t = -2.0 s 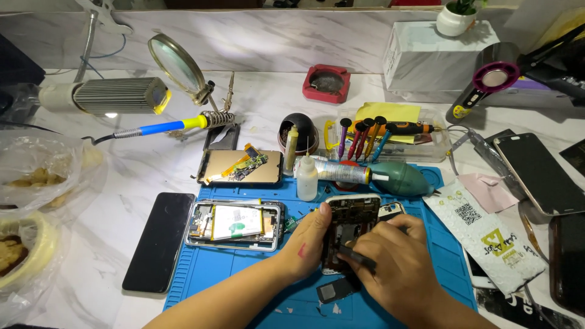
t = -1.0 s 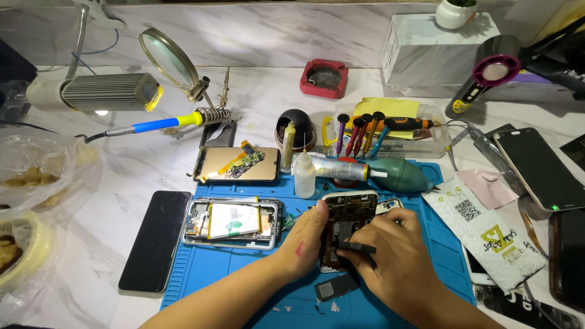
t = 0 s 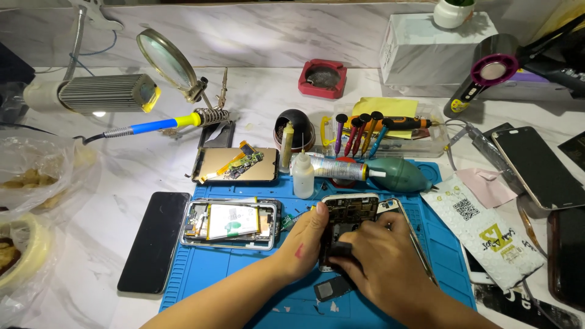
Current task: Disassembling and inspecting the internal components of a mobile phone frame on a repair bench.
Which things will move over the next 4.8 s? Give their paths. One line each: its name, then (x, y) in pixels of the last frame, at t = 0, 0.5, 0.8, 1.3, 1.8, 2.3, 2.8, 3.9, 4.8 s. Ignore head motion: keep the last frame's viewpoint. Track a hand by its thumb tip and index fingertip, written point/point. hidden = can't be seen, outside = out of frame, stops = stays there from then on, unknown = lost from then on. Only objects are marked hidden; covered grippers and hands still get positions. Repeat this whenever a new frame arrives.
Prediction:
opened white phone frame: (347, 230) (349, 231) (345, 229) (344, 229) (344, 228) (347, 231) (348, 230) (335, 224) (340, 225)
black-handled scraper knife: (341, 249) (337, 257) (351, 249) (352, 247) (352, 247) (345, 249) (339, 252) (360, 230) (345, 240)
left hand: (321, 204)/(347, 238) (324, 207)/(340, 239) (320, 200)/(341, 236) (320, 200)/(345, 233) (320, 200)/(350, 227) (322, 204)/(343, 239) (325, 202)/(339, 239) (309, 188)/(339, 186) (314, 192)/(352, 210)
right hand: (333, 256)/(338, 247) (334, 260)/(337, 253) (340, 251)/(350, 246) (340, 247)/(352, 246) (340, 251)/(350, 244) (335, 255)/(340, 248) (334, 257)/(341, 250) (346, 241)/(358, 235) (335, 254)/(354, 245)

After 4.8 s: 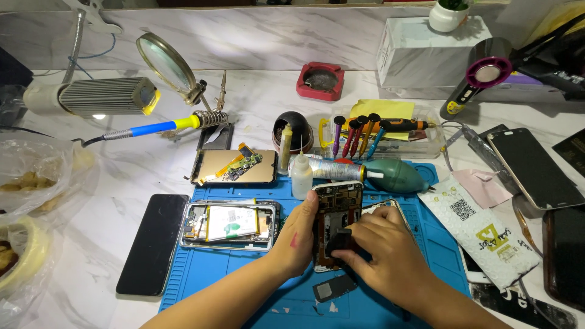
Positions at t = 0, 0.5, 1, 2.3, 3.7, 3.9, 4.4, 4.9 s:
opened white phone frame: (337, 226) (337, 226) (338, 226) (338, 229) (334, 228) (332, 228) (331, 228) (311, 215)
black-handled scraper knife: (342, 240) (345, 243) (339, 243) (337, 252) (349, 245) (345, 246) (345, 249) (340, 287)
left hand: (311, 192)/(349, 210) (314, 193)/(345, 218) (314, 196)/(345, 220) (314, 199)/(338, 226) (307, 191)/(340, 213) (306, 189)/(335, 212) (306, 189)/(333, 207) (262, 180)/(305, 170)
right hand: (332, 254)/(352, 246) (333, 249)/(344, 245) (332, 256)/(344, 244) (334, 257)/(341, 255) (339, 260)/(350, 255) (337, 256)/(346, 249) (338, 259)/(341, 252) (354, 291)/(351, 282)

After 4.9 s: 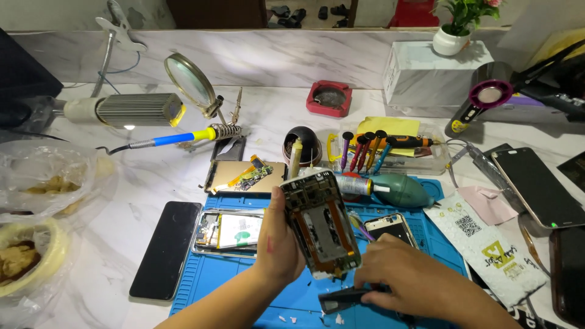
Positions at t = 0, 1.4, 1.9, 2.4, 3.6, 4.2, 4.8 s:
opened white phone frame: (321, 225) (349, 224) (351, 223) (356, 219) (367, 215) stops
black-handled scraper knife: (347, 298) (353, 286) stops
left hand: (275, 190)/(316, 183) (338, 241)/(340, 240) (354, 254)/(366, 208) (352, 278)/(370, 226) (331, 260)/(354, 216) (329, 285)/(352, 243) (333, 283)/(358, 239)
right hand: (361, 303)/(358, 294) (353, 262)/(344, 260) (355, 263)/(359, 269) (361, 258)/(361, 264) (368, 254)/(368, 260) (371, 254)/(357, 245) (370, 255)/(364, 256)

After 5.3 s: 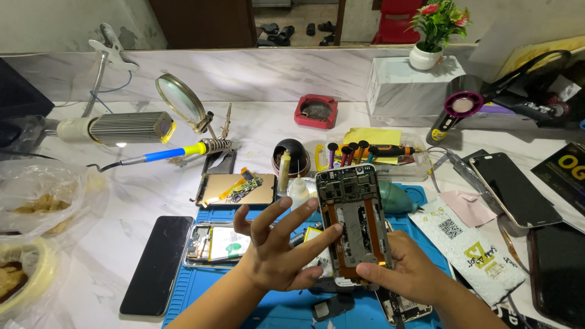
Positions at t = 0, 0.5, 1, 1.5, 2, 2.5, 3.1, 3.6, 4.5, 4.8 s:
opened white phone frame: (353, 224) (348, 233) (353, 231) (354, 227) (350, 230) (344, 234) (345, 229) (343, 230) (431, 189) (341, 279)
left hand: (317, 274)/(341, 230) (315, 273)/(337, 221) (321, 282)/(347, 236) (332, 308)/(354, 270) (325, 248)/(342, 242) (338, 260)/(352, 224) (344, 267)/(358, 232) (347, 268)/(361, 237) (306, 209)/(320, 207) (309, 213)/(333, 215)
right hand: (357, 263)/(358, 268) (354, 271)/(362, 276) (355, 270)/(364, 274) (359, 270)/(368, 276) (353, 268)/(366, 273) (348, 269)/(360, 274) (351, 267)/(342, 254) (354, 269)/(358, 268) (395, 211)/(400, 203) (361, 240)/(361, 230)

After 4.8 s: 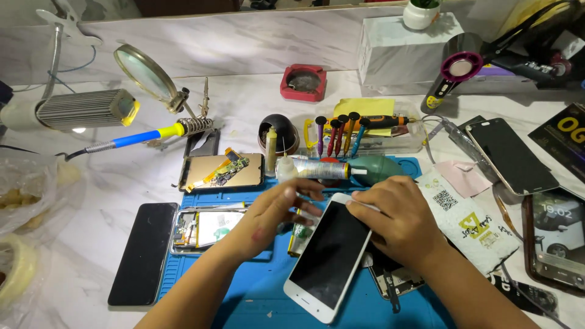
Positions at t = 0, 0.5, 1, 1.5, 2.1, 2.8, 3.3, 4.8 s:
opened white phone frame: (331, 256) (305, 222) (297, 201) (295, 203) (309, 219) (313, 218) (315, 215) (330, 203)
yellow-edged phone battery: (300, 238) (300, 238) (322, 241) (360, 194) (358, 205) (399, 256) (357, 185) (393, 159)
left hand: (293, 191)/(321, 191) (311, 226)/(331, 185) (273, 186)/(324, 178) (272, 186)/(316, 173) (304, 200)/(331, 182) (302, 191)/(325, 188) (309, 199)/(324, 184) (305, 201)/(332, 174)
right hand: (351, 216)/(350, 206) (349, 208)/(349, 197) (318, 257)/(330, 234) (373, 191)/(372, 190) (373, 196)/(373, 188) (366, 188)/(366, 191) (364, 187)/(366, 172) (414, 166)/(427, 151)

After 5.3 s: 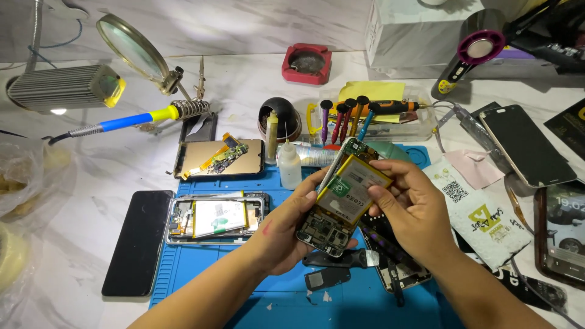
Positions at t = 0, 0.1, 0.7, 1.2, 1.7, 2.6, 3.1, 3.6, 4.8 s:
opened white phone frame: (342, 196) (341, 197) (346, 197) (352, 196) (342, 187) (343, 192) (318, 207) (283, 181) (247, 165)
yellow-edged phone battery: (353, 189) (352, 190) (352, 193) (351, 193) (341, 185) (342, 190) (317, 203) (283, 179) (248, 165)
small black speaker module: (327, 278) (327, 278) (327, 278) (327, 278) (327, 278) (327, 278) (327, 278) (327, 278) (363, 197)
left hand: (315, 194)/(343, 171) (314, 193)/(342, 169) (321, 196)/(339, 170) (328, 206)/(334, 172) (323, 206)/(323, 165) (327, 212)/(325, 166) (301, 187)/(315, 172) (259, 165)/(272, 149) (220, 164)/(219, 133)
right hand: (370, 191)/(373, 169) (369, 193)/(369, 169) (370, 190)/(369, 167) (376, 194)/(414, 154) (344, 229)/(337, 191) (344, 231)/(339, 191) (333, 240)/(324, 211) (350, 270)/(335, 255) (371, 214)/(376, 189)

